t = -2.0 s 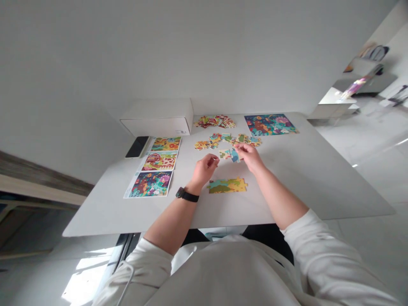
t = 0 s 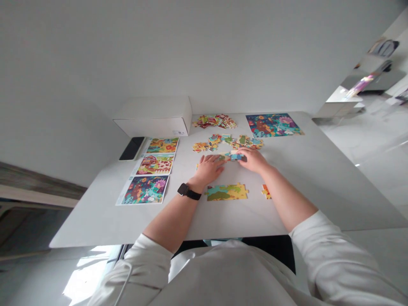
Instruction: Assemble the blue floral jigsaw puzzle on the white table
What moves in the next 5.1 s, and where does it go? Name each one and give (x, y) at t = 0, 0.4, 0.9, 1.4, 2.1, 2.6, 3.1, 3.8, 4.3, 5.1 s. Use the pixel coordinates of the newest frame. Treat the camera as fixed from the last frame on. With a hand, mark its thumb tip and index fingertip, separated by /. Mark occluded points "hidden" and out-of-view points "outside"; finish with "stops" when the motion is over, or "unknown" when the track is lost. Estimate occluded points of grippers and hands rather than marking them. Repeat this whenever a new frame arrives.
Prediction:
left hand: (223, 167)/(226, 162) (222, 167)/(225, 164) (223, 168)/(225, 161) (225, 171)/(228, 163) (228, 172)/(231, 165) (222, 165)/(223, 164) (220, 166)/(224, 164) (220, 167)/(224, 165) (220, 167)/(224, 164) (214, 161)/(220, 158)
right hand: (239, 161)/(234, 155) (238, 161)/(233, 156) (239, 162)/(233, 156) (240, 160)/(235, 154) (245, 160)/(239, 151) (238, 165)/(232, 158) (241, 164)/(234, 158) (244, 162)/(238, 157) (244, 159)/(238, 156) (251, 155)/(244, 152)

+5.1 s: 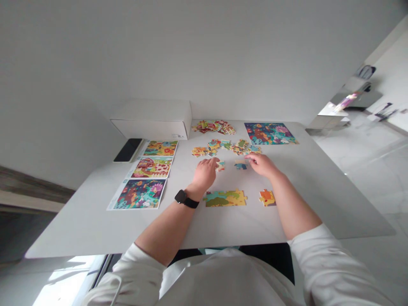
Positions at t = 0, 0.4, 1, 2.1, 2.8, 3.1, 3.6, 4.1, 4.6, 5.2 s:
light blue and green puzzle piece: hidden hidden hidden hidden hidden hidden hidden hidden (235, 137) (240, 158)
left hand: (213, 167)/(219, 164) (212, 158)/(211, 167) (211, 169)/(211, 160) (213, 168)/(215, 160) (225, 172)/(218, 182) (224, 170)/(219, 179) (223, 171)/(218, 178) (222, 172)/(219, 178) (217, 166)/(215, 170) (204, 162)/(208, 156)
right hand: (249, 162)/(243, 159) (253, 152)/(255, 162) (253, 157)/(247, 151) (248, 161)/(244, 160) (249, 159)/(248, 161) (252, 156)/(248, 156) (237, 149)/(235, 146) (228, 148)/(229, 143) (235, 138)/(240, 138) (242, 154)/(246, 155)

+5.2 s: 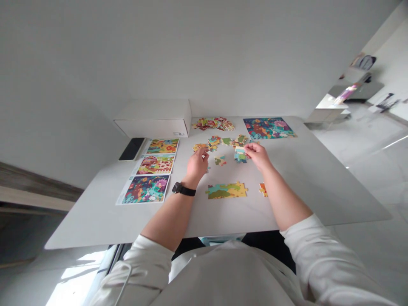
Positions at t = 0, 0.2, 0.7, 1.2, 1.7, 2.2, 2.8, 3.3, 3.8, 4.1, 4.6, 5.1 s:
light blue and green puzzle piece: (240, 152) (239, 152) (239, 154) (243, 152) (257, 145) (254, 156) (251, 156) (248, 157) stops
left hand: (205, 157)/(209, 152) (207, 159)/(211, 152) (214, 165)/(216, 160) (217, 167)/(221, 165) (217, 167)/(221, 165) (217, 167)/(221, 165) (217, 168)/(221, 165) (218, 168)/(221, 165) (220, 169)/(225, 163) (221, 171)/(226, 165) (220, 169)/(225, 166) (216, 156)/(215, 160)
right hand: (242, 148)/(245, 149) (241, 149)/(243, 150) (242, 150)/(241, 150) (246, 148)/(244, 147) (257, 153)/(256, 141) (255, 161)/(251, 153) (251, 161)/(247, 154) (248, 158)/(246, 155) (247, 158)/(245, 153) (246, 162)/(242, 159) (244, 162)/(241, 161) (251, 151)/(248, 149)

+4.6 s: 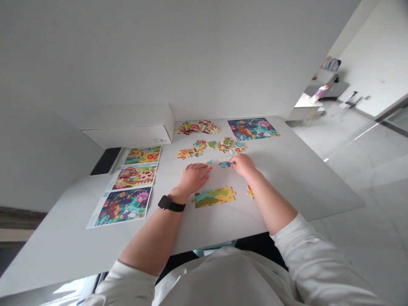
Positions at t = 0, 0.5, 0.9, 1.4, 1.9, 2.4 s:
olive green and cream puzzle piece: hidden hidden hidden (227, 143) (204, 156) (202, 162)
left hand: (207, 175)/(212, 171) (201, 162)/(201, 166) (174, 149)/(185, 160) (169, 148)/(180, 156) (182, 171)/(186, 167) (189, 163)/(192, 162)
right hand: (232, 165)/(228, 164) (237, 154)/(234, 151) (233, 141)/(232, 139) (231, 142)/(230, 140) (208, 160)/(211, 159) (206, 163)/(209, 164)

